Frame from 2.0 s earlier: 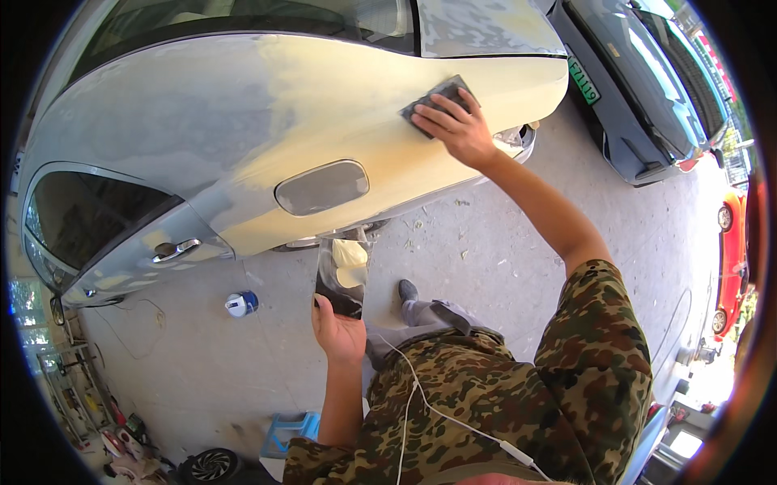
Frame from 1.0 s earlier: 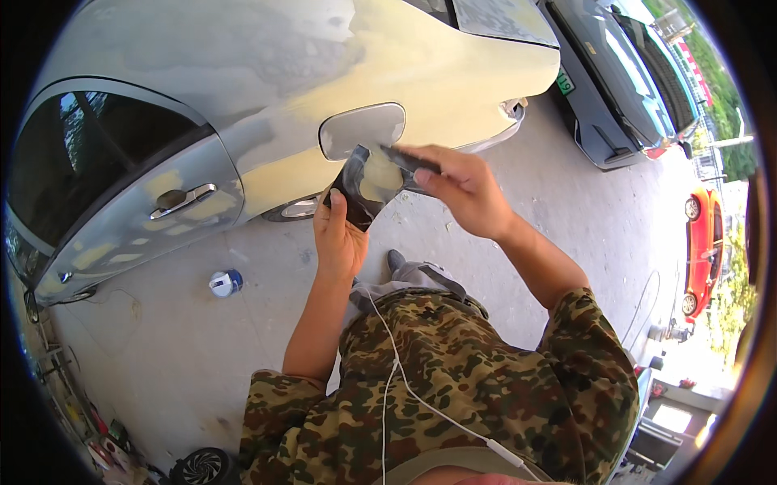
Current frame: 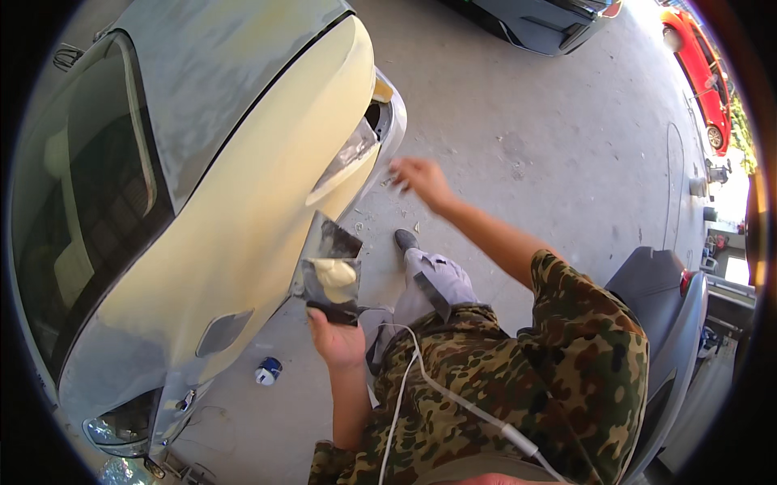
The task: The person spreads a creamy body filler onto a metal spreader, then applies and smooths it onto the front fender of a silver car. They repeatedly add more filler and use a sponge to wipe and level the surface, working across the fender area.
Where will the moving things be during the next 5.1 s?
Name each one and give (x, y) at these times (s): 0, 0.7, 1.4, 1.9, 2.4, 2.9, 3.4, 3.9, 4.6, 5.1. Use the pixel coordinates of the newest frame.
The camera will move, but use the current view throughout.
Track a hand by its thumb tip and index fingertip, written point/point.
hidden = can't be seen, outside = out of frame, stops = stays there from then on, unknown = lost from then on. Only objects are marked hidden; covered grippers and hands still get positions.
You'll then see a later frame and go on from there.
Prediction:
metal putty knife loaded with cream filler: (331, 289) (354, 311) (306, 390) (268, 376) (263, 336) (215, 352) (224, 375) (222, 377) (218, 385) (219, 388)
wide rectangular metal scraper: (328, 249) (332, 284) (288, 375) (245, 367) (238, 326) (194, 339) (211, 354) (211, 358) (208, 368) (208, 370)
yellow rubber spreader pad: (382, 92) (443, 231) (475, 323) (324, 348) (262, 357) (297, 244) (324, 134) (318, 176) (276, 246) (242, 287)
left hand: (306, 315)/(313, 280) (331, 349)/(328, 311) (293, 407)/(288, 382) (263, 397)/(256, 375) (257, 358)/(249, 328) (214, 381)/(206, 352) (214, 398)/(214, 370) (211, 395)/(214, 371) (205, 399)/(212, 375) (206, 400)/(211, 377)
right hand: (391, 164)/(387, 168) (416, 82)/(414, 79) (478, 305)/(480, 305) (325, 340)/(319, 325) (272, 351)/(255, 349) (290, 244)/(292, 227) (316, 151)/(308, 129) (298, 180)/(297, 160) (259, 250)/(260, 231) (233, 287)/(230, 269)

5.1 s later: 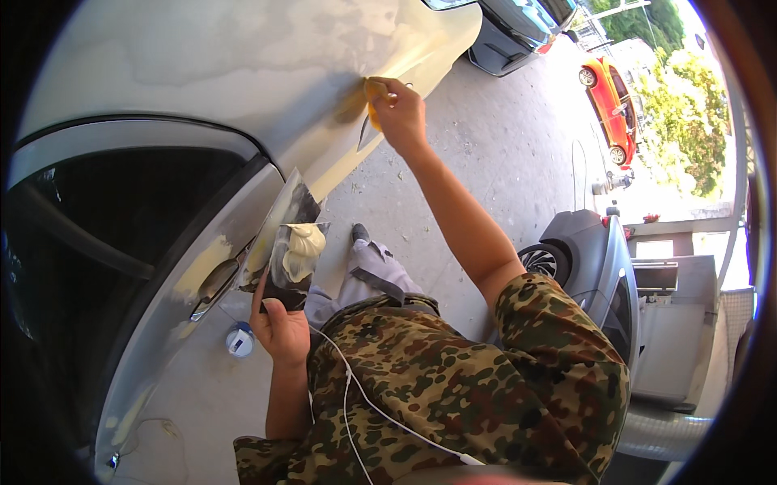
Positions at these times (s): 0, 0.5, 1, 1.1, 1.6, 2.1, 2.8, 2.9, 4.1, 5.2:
metal putty knife loaded with cream filler: (296, 264) (300, 261) (317, 230) (317, 222) (318, 215) (318, 233) (317, 239) (319, 239) (297, 260) (324, 260)
wide rectangular metal scraper: (283, 227) (290, 218) (308, 187) (309, 179) (309, 170) (307, 188) (305, 203) (308, 203) (294, 222) (296, 231)
yellow rubber spreader pad: (375, 102) (352, 119) (431, 67) (430, 56) (432, 27) (439, 45) (429, 59) (428, 60) (371, 92) (396, 88)
left hand: (263, 302)/(267, 260) (268, 299)/(269, 255) (290, 268)/(283, 229) (295, 264)/(285, 223) (296, 251)/(286, 216) (288, 270)/(287, 231) (280, 277)/(284, 237) (282, 276)/(287, 236) (258, 292)/(270, 254) (324, 308)/(304, 278)
right hand: (374, 94)/(372, 80) (355, 116)/(351, 99) (431, 61)/(430, 56) (431, 51)/(430, 45) (436, 27)/(430, 19) (434, 40)/(429, 31) (426, 55)/(424, 43) (427, 57)/(425, 45) (368, 97)/(369, 81) (394, 116)/(381, 117)

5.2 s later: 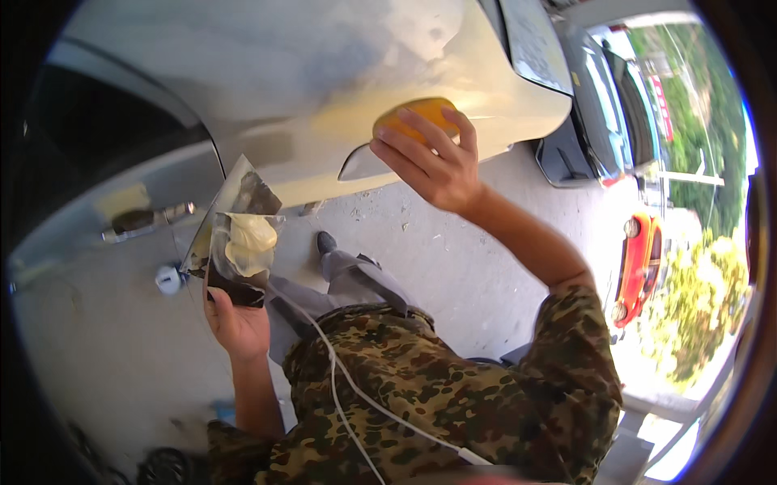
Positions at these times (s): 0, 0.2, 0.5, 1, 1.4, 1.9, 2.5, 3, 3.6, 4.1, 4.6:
metal putty knife loaded with cream filler: (243, 256) (276, 326) (315, 382) (348, 397) (368, 392) (387, 389) (388, 393) (389, 396) (375, 388) (400, 370) (425, 351)
wide rectangular metal scraper: (233, 211) (255, 292) (292, 364) (329, 383) (352, 378) (373, 373) (373, 380) (373, 385) (356, 380) (382, 362) (408, 341)
yellow rubber spreader pad: (415, 122) (377, 143) (352, 175) (393, 153) (469, 148) (516, 143) (546, 153) (457, 184) (350, 182) (387, 164) (473, 144)
left hand: (213, 302)/(216, 260) (258, 364)/(245, 326) (311, 415)/(289, 388) (347, 427)/(328, 407) (366, 423)/(346, 401) (385, 419)/(365, 398) unknown
right hand: (397, 152)/(380, 144) (369, 175)/(347, 171) (351, 202)/(329, 203) (389, 184)/(375, 180) (458, 175)/(446, 172) (508, 165)/(496, 162) (544, 164)/(535, 158) (447, 206)/(430, 208) (355, 205)/(342, 206) (389, 194)/(387, 190) (467, 168)/(461, 167)

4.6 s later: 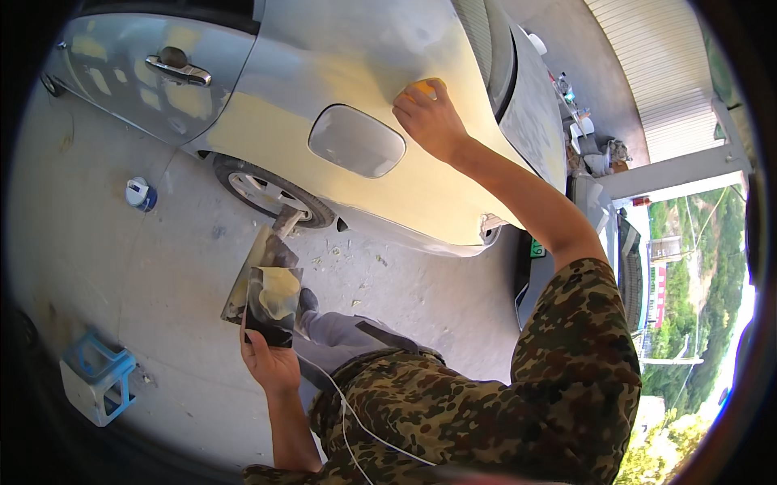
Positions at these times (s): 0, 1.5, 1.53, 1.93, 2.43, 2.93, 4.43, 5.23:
metal putty knife loaded with cream filler: (273, 303) (403, 281) (402, 281) (464, 275) (448, 283) (359, 270) (154, 276) (362, 229)
wide rectangular metal scraper: (261, 269) (406, 226) (406, 224) (472, 211) (452, 219) (354, 217) (150, 243) (365, 176)
yellow rubber spreader pad: (421, 91) (550, 178) (550, 182) (568, 218) (531, 262) (462, 234) (258, 66) (440, 206)
left hand: (250, 333)/(250, 301) (379, 319)/(376, 270) (375, 316)/(374, 267) (432, 300)/(442, 245) (418, 307)/(425, 251) (314, 301)/(326, 247) (131, 295)/(141, 270) (320, 232)/(340, 194)
right hand: (411, 116)/(406, 112) (552, 185)/(547, 168) (557, 186)/(554, 166) (588, 225)/(582, 187) (544, 274)/(540, 248) (471, 237)/(460, 223) (269, 77)/(255, 69) (460, 210)/(448, 178)

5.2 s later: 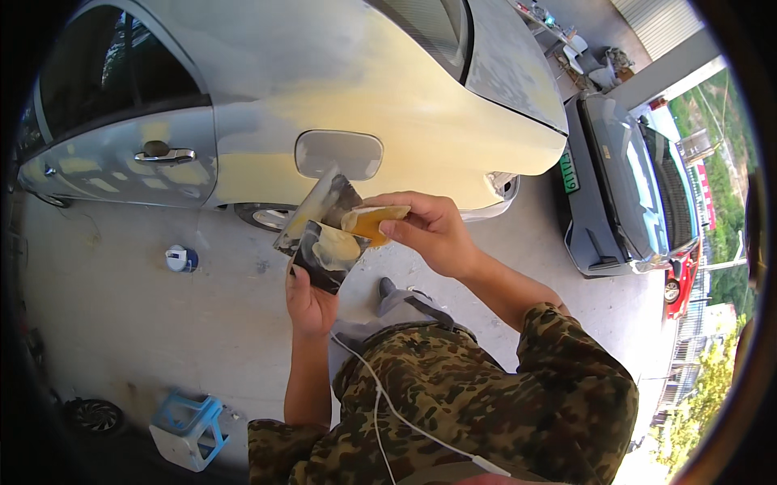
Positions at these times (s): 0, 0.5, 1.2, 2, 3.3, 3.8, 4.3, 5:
metal putty knife loaded with cream filler: (329, 255) (419, 230) (403, 240) (302, 250) (464, 188) (465, 208) (471, 197) (448, 169)
wide rectangular metal scraper: (318, 212) (419, 185) (410, 192) (312, 207) (466, 153) (465, 170) (486, 146) (471, 162)
yellow rubber spreader pad: (373, 223) (489, 205) (479, 181) (457, 185) (526, 98) (520, 106) stops
left hand: (294, 269)/(305, 232) (398, 242)/(402, 210) (378, 250)/(386, 214) (268, 260)/(286, 228) (443, 191)/(452, 167) (441, 217)/(447, 189) (444, 207)/(451, 181) (440, 186)/(436, 163)
right hand: (382, 225)/(363, 201) (501, 197)/(491, 186) (499, 168)/(488, 163) (461, 174)/(456, 165) (543, 104)/(544, 95) (536, 91)/(535, 87) (507, 142)/(510, 152) (484, 180)/(475, 169)

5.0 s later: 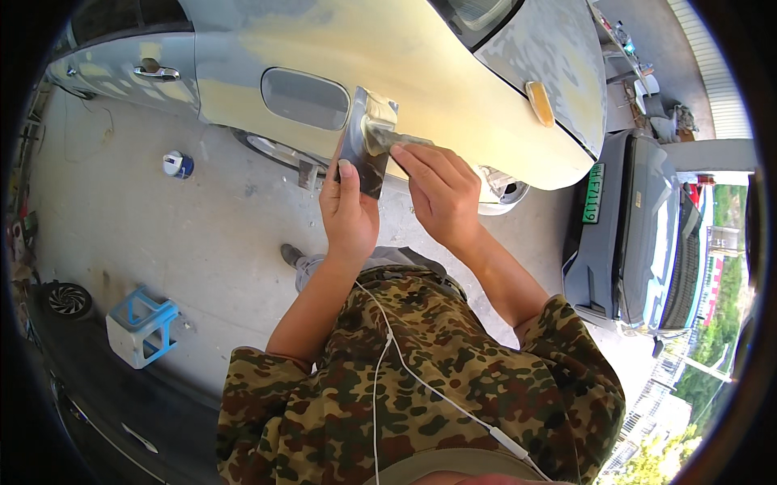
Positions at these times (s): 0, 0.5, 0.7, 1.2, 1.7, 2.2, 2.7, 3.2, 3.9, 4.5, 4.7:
metal putty knife loaded with cream filler: (368, 142) (280, 165) (273, 188) (254, 206) (259, 201) (271, 191) (272, 192) (273, 209) (264, 210) (261, 200) (271, 192)
wide rectangular metal scraper: (401, 141) (394, 75) (351, 19) (323, 13) (314, 11) (365, 22) (430, 68) (400, 59) (293, 4) (364, 52) (388, 64)
left hand: (344, 161)/(357, 131) (259, 190)/(269, 166) (254, 215)/(261, 192) (236, 232)/(243, 212) (242, 224)/(248, 205) (253, 218)/(259, 197) (253, 217)/(259, 197) (255, 231)/(261, 211) (245, 233)/(252, 218) (240, 224)/(247, 206) (247, 214)/(257, 197)
right hand: (416, 170)/(399, 151) (417, 94)/(395, 73) (359, 40)/(325, 38) (333, 35)/(301, 39) (320, 36)/(301, 39) (369, 51)/(349, 50) (435, 92)/(410, 88) (412, 79)/(377, 69) (302, 29)/(284, 35) (362, 74)/(341, 68) (383, 80)/(361, 70)

